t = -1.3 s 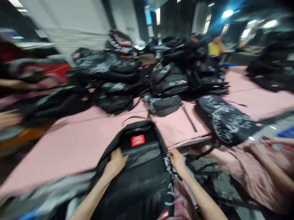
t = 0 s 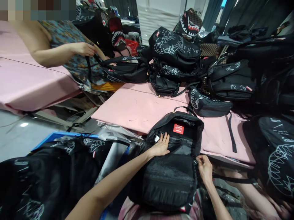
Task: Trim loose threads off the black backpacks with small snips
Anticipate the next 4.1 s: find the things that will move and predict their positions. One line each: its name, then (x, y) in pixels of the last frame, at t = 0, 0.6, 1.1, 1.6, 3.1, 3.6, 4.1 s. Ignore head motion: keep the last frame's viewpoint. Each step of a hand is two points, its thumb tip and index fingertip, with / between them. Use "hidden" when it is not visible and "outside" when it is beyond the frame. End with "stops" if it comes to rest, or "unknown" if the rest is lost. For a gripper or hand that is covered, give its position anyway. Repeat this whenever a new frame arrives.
left hand: (168, 152)/(168, 136) (168, 153)/(168, 136) (168, 152)/(168, 136) (182, 133)/(184, 127) (153, 135)/(151, 138) (149, 142)/(144, 142) unknown
right hand: (198, 158)/(197, 159) (199, 158)/(198, 159) (199, 159)/(198, 159) (208, 162)/(203, 159) (206, 163)/(203, 160) (162, 209)/(154, 202) (159, 203)/(152, 203)

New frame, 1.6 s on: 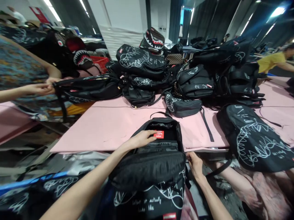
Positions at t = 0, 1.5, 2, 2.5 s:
black backpack with white scribble print: (152, 171) (152, 171) (150, 177) (152, 171)
small dark thread snips: hidden hidden outside (149, 218)
left hand: (155, 137)/(158, 132) (128, 148)/(128, 153) (125, 158)/(120, 159) unknown
right hand: (188, 157)/(185, 156) (186, 159)/(184, 157) outside (144, 219)/outside

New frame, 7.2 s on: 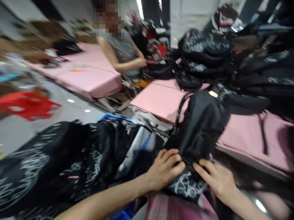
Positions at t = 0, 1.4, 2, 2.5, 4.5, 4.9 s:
black backpack with white scribble print: (198, 142) (196, 146) (196, 147) (196, 148) hidden (193, 108)
right hand: (209, 175)/(194, 169) (199, 177)/(196, 177) (201, 176)/(196, 174) (201, 176)/(195, 172) unknown

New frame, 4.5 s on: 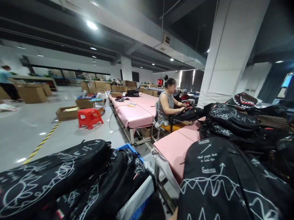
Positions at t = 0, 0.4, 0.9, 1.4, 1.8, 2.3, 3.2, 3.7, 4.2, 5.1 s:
black backpack with white scribble print: hidden (223, 181) (223, 181) outside outside outside outside outside outside outside

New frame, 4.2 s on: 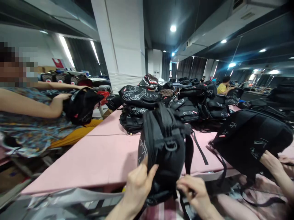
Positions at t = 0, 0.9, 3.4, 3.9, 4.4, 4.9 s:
black backpack with white scribble print: (163, 156) (164, 159) (131, 176) (136, 177) (137, 169) (141, 164)
small dark thread snips: (189, 193) hidden hidden (146, 121) (149, 118) (192, 138)
left hand: (153, 166)/(153, 169) (150, 186)/(154, 179) (139, 193)/(137, 189) (125, 133)/(122, 139) (129, 124)/(123, 135) (130, 116)/(127, 126)
right hand: (184, 184)/(179, 187) (185, 114)/(187, 118) (129, 129)/(140, 134) (137, 124)/(146, 129) (137, 122)/(145, 128) (178, 139)/(179, 148)

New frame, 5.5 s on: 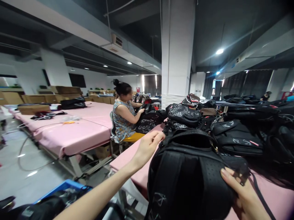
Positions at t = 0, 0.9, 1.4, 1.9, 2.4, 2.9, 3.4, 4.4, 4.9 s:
black backpack with white scribble print: (191, 177) outside outside outside outside outside outside outside outside
small dark thread snips: (242, 179) (215, 201) (207, 208) (209, 205) (181, 209) (190, 207) (181, 206) (175, 192) (182, 196)
left hand: (163, 135)/(165, 143) (177, 170)/(193, 178) (170, 191)/(181, 205) (172, 216)/(172, 212) (173, 217)/(175, 206) (172, 214)/(175, 204) (171, 214)/(174, 207) (159, 206)/(164, 198) (174, 205)/(174, 196)

